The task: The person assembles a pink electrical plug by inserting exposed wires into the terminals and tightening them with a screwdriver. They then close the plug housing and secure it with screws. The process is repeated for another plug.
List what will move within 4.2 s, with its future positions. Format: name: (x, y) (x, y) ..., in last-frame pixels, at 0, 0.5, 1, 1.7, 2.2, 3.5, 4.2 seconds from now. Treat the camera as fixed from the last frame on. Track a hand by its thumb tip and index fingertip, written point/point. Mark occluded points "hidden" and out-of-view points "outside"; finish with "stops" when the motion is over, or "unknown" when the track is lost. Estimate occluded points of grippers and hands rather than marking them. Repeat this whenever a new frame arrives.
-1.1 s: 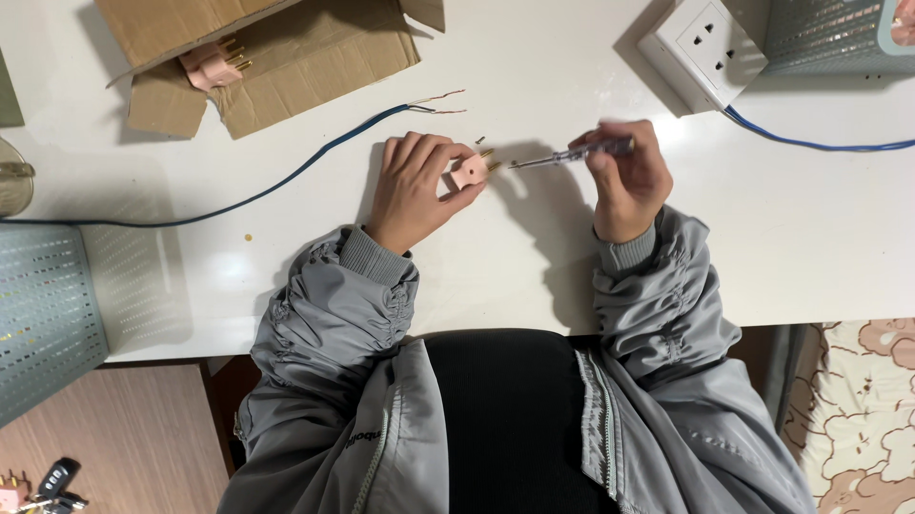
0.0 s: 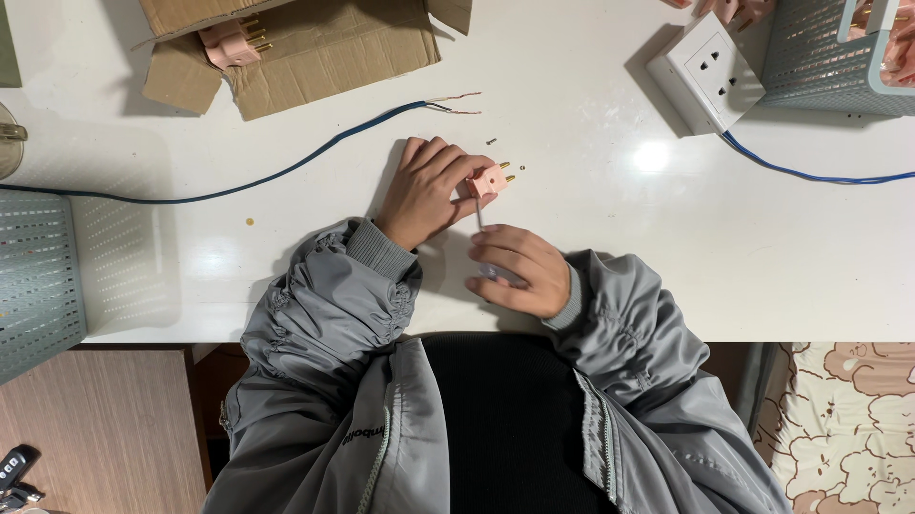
clear-handled screwdriver: (483, 243) (566, 185) (560, 183) (560, 183) (560, 183) (548, 189) (525, 194)
pink plug body with brass pins: (490, 181) (494, 178) (496, 185) (472, 209) (480, 210) (492, 196) (492, 196)
pink plug cover: (488, 180) (490, 177) (494, 182) (554, 187) (565, 150) stops
left hand: (492, 190)/(490, 165) (495, 194)/(497, 161) (502, 202)/(505, 167) (484, 193)/(458, 197) (476, 220)/(489, 184) (503, 199)/(484, 190) (511, 200)/(490, 187)
right hand: (498, 286)/(467, 285) (512, 199)/(526, 154) (501, 205)/(512, 172) (562, 208)/(572, 175) (596, 159)/(608, 137) (566, 193)/(553, 171) (551, 194)/(533, 190)

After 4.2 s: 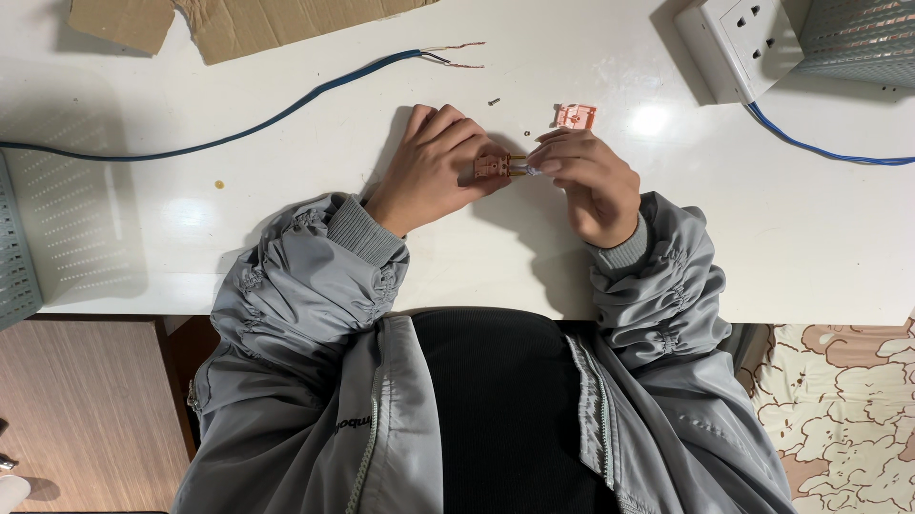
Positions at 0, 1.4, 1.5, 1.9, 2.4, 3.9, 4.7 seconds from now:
clear-handled screwdriver: (530, 167) (535, 171) (537, 170) (531, 171) (535, 172) (628, 72) (643, 69)
pink plug body with brass pins: (492, 167) (494, 164) (495, 165) (495, 165) (498, 165) (505, 148) (521, 142)
left hand: (513, 172)/(491, 157) (515, 176)/(496, 160) (513, 176)/(496, 159) (516, 175)/(502, 156) (513, 175)/(503, 156) (499, 157)/(499, 139) (519, 135)/(533, 98)
right hand: (560, 170)/(541, 164) (549, 187)/(541, 157) (554, 185)/(544, 153) (543, 185)/(540, 155) (537, 188)/(537, 149) (643, 85)/(661, 73) (576, 161)/(542, 136)

